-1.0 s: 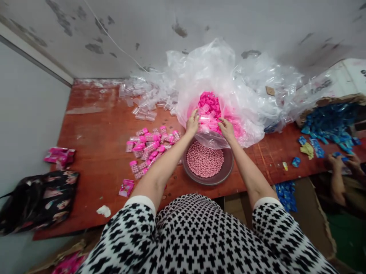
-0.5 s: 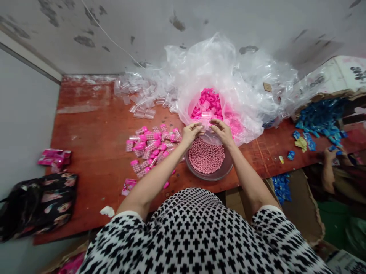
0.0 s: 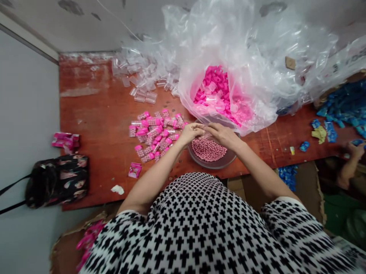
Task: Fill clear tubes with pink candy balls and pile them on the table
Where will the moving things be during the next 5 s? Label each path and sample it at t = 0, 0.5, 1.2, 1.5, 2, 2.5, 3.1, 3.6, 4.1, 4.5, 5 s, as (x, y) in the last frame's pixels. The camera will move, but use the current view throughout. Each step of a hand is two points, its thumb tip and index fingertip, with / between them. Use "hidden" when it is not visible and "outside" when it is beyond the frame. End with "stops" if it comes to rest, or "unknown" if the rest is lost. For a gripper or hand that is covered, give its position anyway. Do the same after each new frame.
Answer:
clear plastic tube: (204, 129) (211, 143) (204, 144) (203, 144) (195, 136) (195, 130) (193, 126) (195, 118) (192, 131) (193, 132) (193, 138)
pink tube cap: hidden hidden hidden hidden hidden hidden (226, 91) (205, 119) (199, 132) (201, 138) (197, 137)
left hand: (206, 131)/(205, 127) (195, 152)/(196, 150) (205, 147)/(206, 141) (204, 147)/(206, 141) (197, 139)/(198, 133) (194, 132)/(196, 129) (193, 127)/(194, 125) (193, 120)/(196, 115) (189, 131)/(193, 126) (191, 134)/(195, 128) (195, 139)/(198, 135)
right hand: (209, 135)/(201, 127) (210, 145)/(209, 145) (205, 150)/(205, 144) (206, 148)/(202, 144) (209, 139)/(209, 136) (230, 93)/(227, 94) (222, 94)/(224, 88) (209, 126)/(204, 121) (200, 135)/(197, 129) (204, 140)/(201, 132) (197, 140)/(194, 133)

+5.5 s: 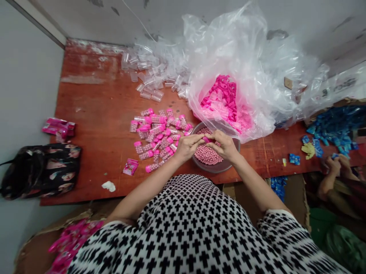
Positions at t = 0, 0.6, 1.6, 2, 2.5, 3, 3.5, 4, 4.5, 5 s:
clear plastic tube: (204, 140) (203, 144) (198, 143) (169, 129) hidden hidden hidden hidden hidden hidden
pink tube cap: (206, 140) (207, 144) (203, 142) (176, 127) hidden hidden hidden hidden hidden hidden
clear plastic tube: hidden hidden hidden hidden (211, 129) (205, 145) (197, 142) (204, 149) (199, 146) (197, 143)
left hand: (205, 141)/(208, 137) (204, 145)/(207, 141) (200, 141)/(201, 138) (173, 129)/(174, 124) (196, 146)/(191, 136) (189, 142)/(188, 136) (186, 143)/(186, 135) (195, 144)/(194, 139) (198, 149)/(200, 145) (198, 146)/(198, 142)
right hand: (206, 145)/(205, 139) (209, 143)/(203, 141) (201, 136)/(198, 139) (219, 119)/(212, 116) (213, 133)/(209, 129) (204, 146)/(204, 146) (196, 145)/(195, 142) (204, 153)/(203, 151) (204, 146)/(202, 143) (210, 148)/(208, 145)

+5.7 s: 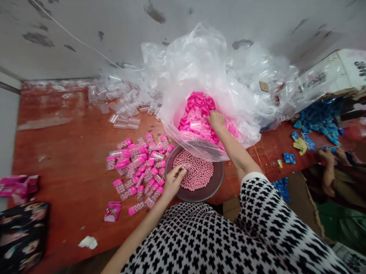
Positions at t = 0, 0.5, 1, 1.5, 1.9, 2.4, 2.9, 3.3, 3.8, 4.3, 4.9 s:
clear plastic tube: (186, 167) (185, 165) (184, 169) (179, 172) (178, 169) (182, 172) (182, 176) (177, 177) (179, 169) (131, 173) hidden
pink tube cap: hidden (219, 123) (185, 165) (194, 162) (195, 164) (183, 167) (184, 173) (181, 172) (181, 164) (137, 166) hidden
left hand: (184, 171)/(185, 165) (184, 168)/(185, 162) (185, 174)/(187, 166) (181, 175)/(184, 167) (178, 171)/(182, 165) (184, 175)/(187, 169) (186, 180)/(188, 178) (180, 179)/(180, 170) (181, 172)/(181, 165) (139, 173)/(134, 164) (171, 168)/(173, 162)
right hand: (209, 115)/(211, 114) (218, 123)/(218, 119) (188, 173)/(183, 165) (193, 171)/(187, 168) (196, 171)/(192, 167) (188, 174)/(185, 170) (184, 186)/(173, 167) (181, 184)/(176, 166) (180, 177)/(177, 159) (202, 133)/(201, 127) (205, 115)/(205, 113)

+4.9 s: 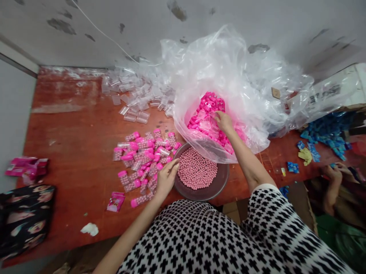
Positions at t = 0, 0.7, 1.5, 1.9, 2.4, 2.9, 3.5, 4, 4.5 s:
clear plastic tube: (214, 116) (212, 166) (188, 168) (189, 169) (192, 168) (185, 158) (184, 155) (187, 164) (185, 171)
pink tube cap: hidden hidden hidden hidden hidden hidden (212, 112) (198, 159) (184, 171)
left hand: (179, 165)/(180, 160) (175, 179)/(176, 172) (186, 173)/(186, 164) (187, 173)/(189, 166) (192, 171)/(193, 165) (184, 160)/(186, 155) (185, 159)/(187, 152) (187, 170)/(191, 159) (190, 175)/(192, 169)
right hand: (215, 116)/(214, 114) (212, 165)/(213, 165) (190, 175)/(188, 168) (194, 176)/(189, 168) (197, 174)/(191, 166) (212, 102)/(210, 102) (211, 116)/(209, 112) (200, 165)/(196, 157) (193, 177)/(186, 171)

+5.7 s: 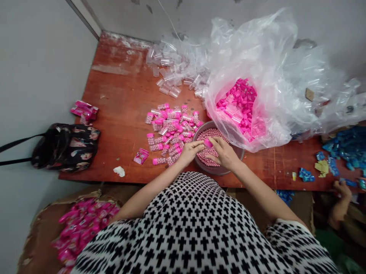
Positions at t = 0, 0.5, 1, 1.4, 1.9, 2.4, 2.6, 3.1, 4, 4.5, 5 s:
clear plastic tube: (204, 145) (197, 144) (173, 139) hidden hidden hidden hidden hidden hidden hidden hidden
pink tube cap: (208, 143) (200, 140) hidden hidden hidden hidden hidden hidden hidden hidden hidden
clear plastic tube: hidden hidden hidden hidden hidden hidden hidden (229, 107) (207, 146) (214, 148) (214, 149)
left hand: (206, 147)/(207, 143) (200, 144)/(201, 141) (177, 143)/(177, 136) (178, 148)/(179, 143) (174, 152)/(176, 148) (171, 154)/(172, 151) (175, 151)/(176, 148) (199, 146)/(200, 141) (197, 150)/(199, 145) (213, 149)/(214, 143) (215, 151)/(215, 145)
right hand: (207, 155)/(208, 137) (196, 152)/(198, 135) (192, 129)/(190, 125) (192, 129)/(190, 127) unknown

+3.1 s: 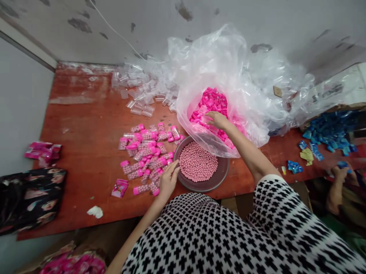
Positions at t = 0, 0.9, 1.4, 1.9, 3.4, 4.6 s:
clear plastic tube: (204, 118) (191, 162) (195, 166) (194, 168) (193, 158) (193, 164)
pink tube cap: hidden hidden hidden hidden (229, 128) (199, 156)
left hand: (178, 168)/(179, 161) (176, 173)/(178, 167) (193, 168)/(194, 160) (194, 172)/(195, 163) (194, 161)/(195, 155) (191, 172)/(193, 160)
right hand: (208, 122)/(205, 115) (193, 164)/(191, 163) (194, 174)/(192, 167) (196, 174)/(193, 166) (227, 130)/(227, 128) (199, 166)/(200, 156)

